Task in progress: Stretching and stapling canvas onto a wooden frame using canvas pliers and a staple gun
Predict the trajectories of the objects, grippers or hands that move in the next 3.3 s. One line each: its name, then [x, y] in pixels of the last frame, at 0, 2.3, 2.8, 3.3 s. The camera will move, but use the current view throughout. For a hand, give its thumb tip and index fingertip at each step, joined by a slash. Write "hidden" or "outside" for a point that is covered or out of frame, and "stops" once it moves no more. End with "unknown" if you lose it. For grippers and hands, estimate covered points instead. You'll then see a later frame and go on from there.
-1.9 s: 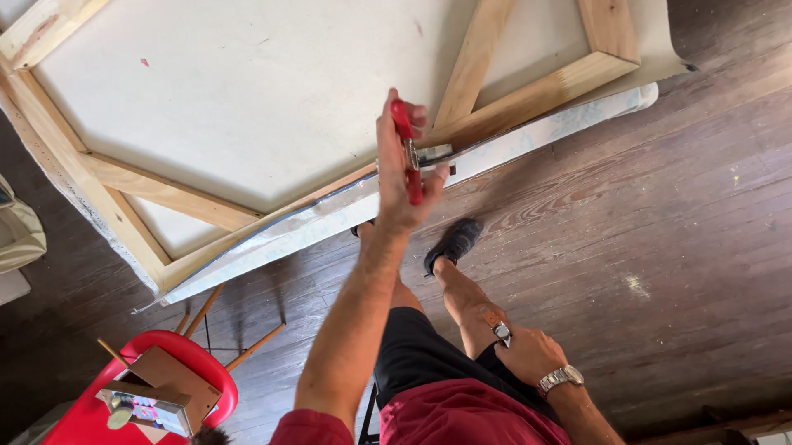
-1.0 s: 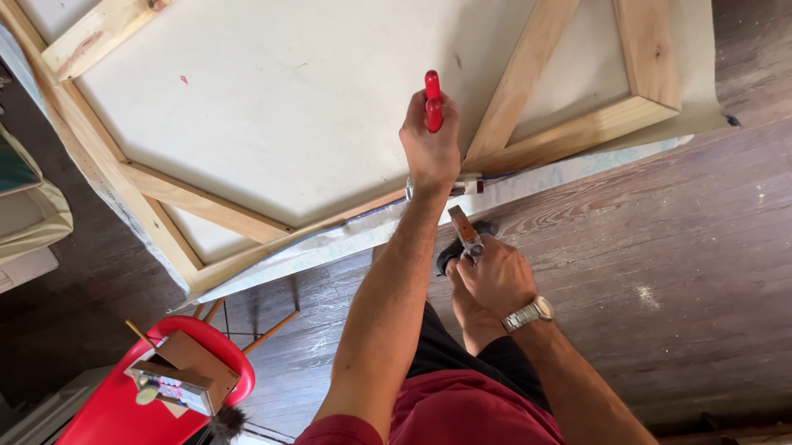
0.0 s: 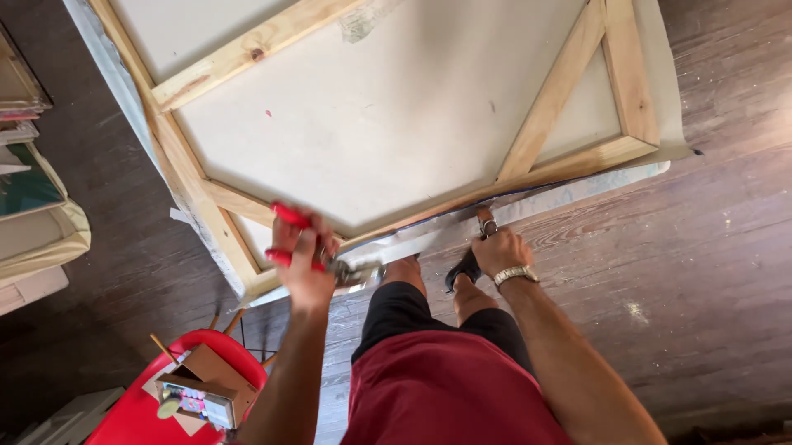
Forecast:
red-handled canvas pliers: [322, 255] [731, 98] outside outside
left hand: [310, 226]/[303, 214] [774, 78]/[735, 55] outside outside

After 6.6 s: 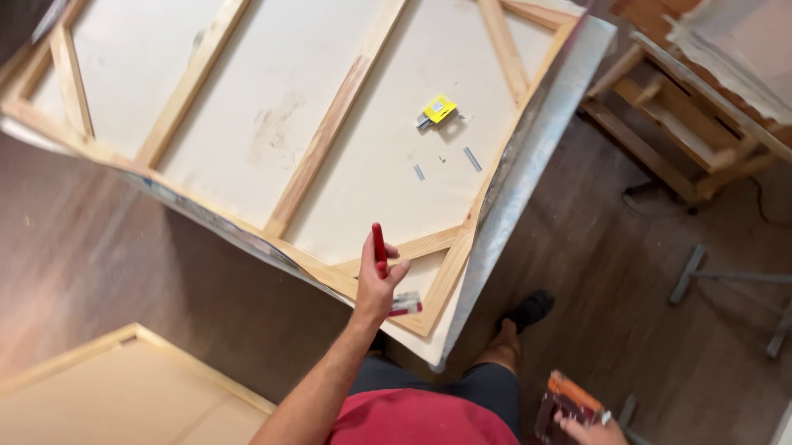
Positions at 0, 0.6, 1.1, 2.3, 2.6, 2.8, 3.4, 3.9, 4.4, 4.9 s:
red-handled canvas pliers: [387, 272] [450, 244] [459, 246] [450, 220] [441, 218] [435, 215] [425, 242] [391, 297] [400, 278] [432, 265]
orange staple gun: [572, 408] [705, 287] [707, 319] [616, 253] [525, 245] [508, 243] [500, 236] [503, 233] [502, 237] [524, 236]
left hand: [405, 262]/[392, 238] [464, 230]/[415, 230] [476, 231]/[421, 236] [442, 209]/[441, 207] [439, 208]/[435, 207] [436, 205]/[433, 205] [403, 232]/[391, 237] [375, 285]/[360, 282] [386, 266]/[373, 262] [424, 251]/[401, 247]
right hand: [558, 416]/[559, 376] [711, 305]/[696, 294] [720, 324]/[710, 332] [622, 272]/[621, 270] [539, 261]/[539, 251] [523, 256]/[527, 249] [512, 241]/[526, 238] [512, 239]/[529, 239] [509, 245]/[522, 248] [531, 249]/[543, 248]

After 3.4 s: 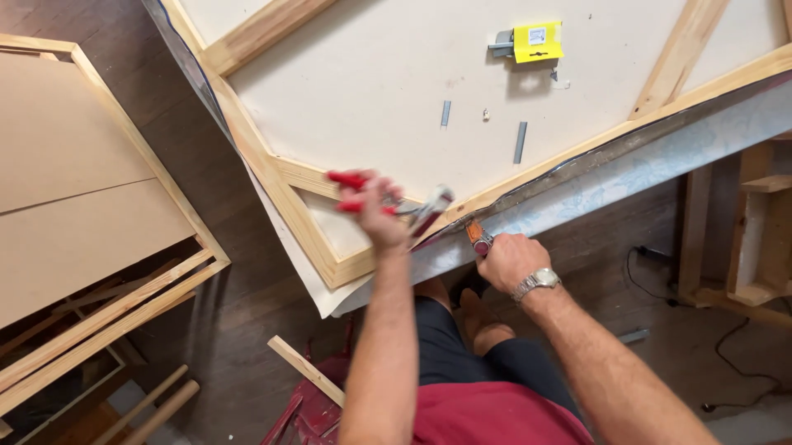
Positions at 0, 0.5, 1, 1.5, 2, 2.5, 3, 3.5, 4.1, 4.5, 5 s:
red-handled canvas pliers: [389, 203] [307, 242] [326, 232] [369, 244] [545, 188] [688, 88] [711, 106] [660, 56] [652, 57] [489, 187] [513, 238]
orange staple gun: [478, 239] [482, 241] [477, 244] [500, 258] [667, 303] [674, 301] [662, 276] [651, 182] [644, 163] [650, 155] [650, 155]
left hand: [371, 175]/[356, 170] [297, 218]/[285, 201] [320, 207]/[312, 189] [369, 225]/[351, 197] [572, 185]/[520, 129] [714, 97]/[694, 22] [716, 105]/[726, 84] [677, 40]/[671, 43] [668, 35]/[647, 25] [475, 161]/[454, 138] [502, 213]/[486, 188]
right hand: [483, 255]/[501, 258] [483, 258]/[501, 264] [475, 260]/[487, 268] [493, 279]/[507, 281] [661, 325]/[670, 326] [675, 322]/[683, 324] [659, 293]/[676, 299] [659, 205]/[669, 208] [659, 184]/[663, 190] [643, 176]/[652, 189] [652, 174]/[672, 179]

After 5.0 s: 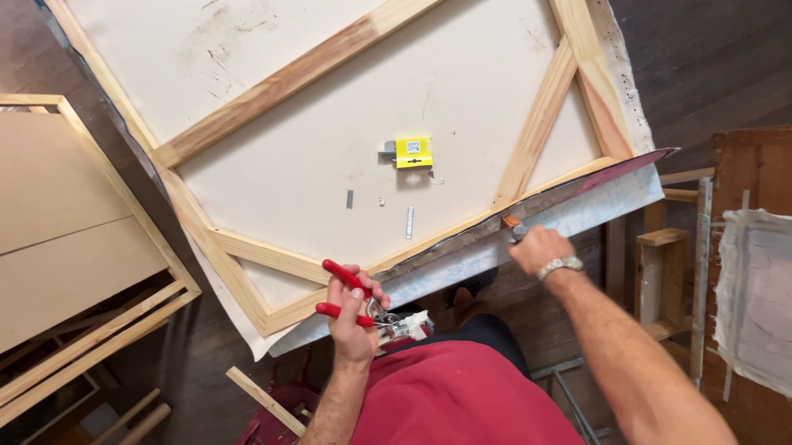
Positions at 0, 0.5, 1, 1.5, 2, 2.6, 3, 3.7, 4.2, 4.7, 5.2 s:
red-handled canvas pliers: [370, 309] [352, 342] [344, 372] [343, 358] [326, 338] [328, 371] [251, 407] [45, 333] [54, 219] [142, 170] [143, 207]
orange staple gun: [514, 227] [515, 222] [515, 254] [500, 233] [493, 238] [489, 235] [518, 308] [398, 377] [348, 398] [165, 378] [124, 337]
left hand: [359, 291]/[355, 267] [337, 332]/[334, 306] [324, 363]/[319, 334] [327, 346]/[323, 321] [312, 325]/[304, 296] [309, 359]/[307, 332] [224, 408]/[219, 370] [51, 332]/[46, 283] [63, 236]/[83, 174] [138, 195]/[181, 161] [135, 238]/[181, 197]
right hand: [510, 245]/[533, 247] [512, 241]/[531, 246] [511, 274]/[516, 267] [511, 253]/[522, 250] [493, 253]/[512, 254] [484, 249]/[500, 256] [502, 318]/[508, 292] [381, 385]/[396, 398] [334, 399]/[336, 418] [148, 377]/[141, 395] [105, 335]/[101, 353]

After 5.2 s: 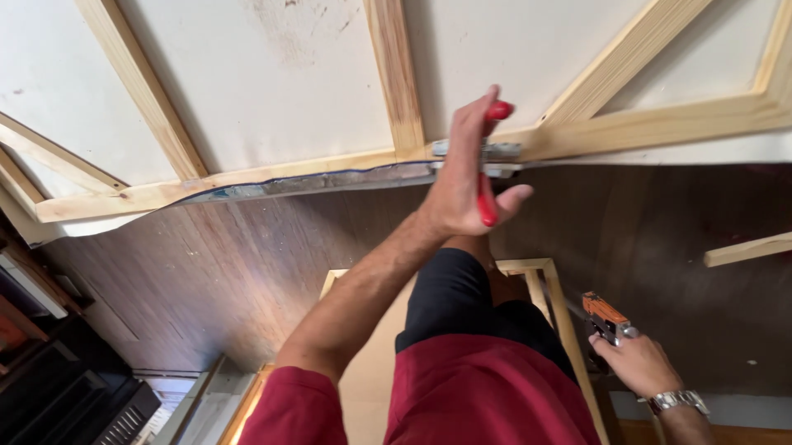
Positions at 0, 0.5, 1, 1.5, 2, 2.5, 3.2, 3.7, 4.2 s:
red-handled canvas pliers: [485, 158] [468, 179] [457, 146] [457, 99] [461, 89] [189, 182] [243, 210] [244, 231] [295, 303]
orange staple gun: [606, 321] [582, 347] [580, 304] [481, 210] [468, 197] [474, 187] [469, 193] [504, 235] [568, 320]
left hand: [530, 189]/[493, 95] [489, 197]/[461, 124] [471, 137]/[470, 131] [470, 86]/[467, 86] [475, 78]/[475, 73] [142, 143]/[138, 132] [227, 180]/[229, 154] [235, 208]/[232, 175] [291, 281]/[278, 258]
right hand: [594, 335]/[613, 352] [572, 363]/[594, 384] [563, 321]/[576, 355] [477, 231]/[490, 234] [467, 220]/[477, 219] [469, 214]/[478, 216] [459, 213]/[467, 223] [478, 251]/[501, 262] [550, 334]/[553, 350]

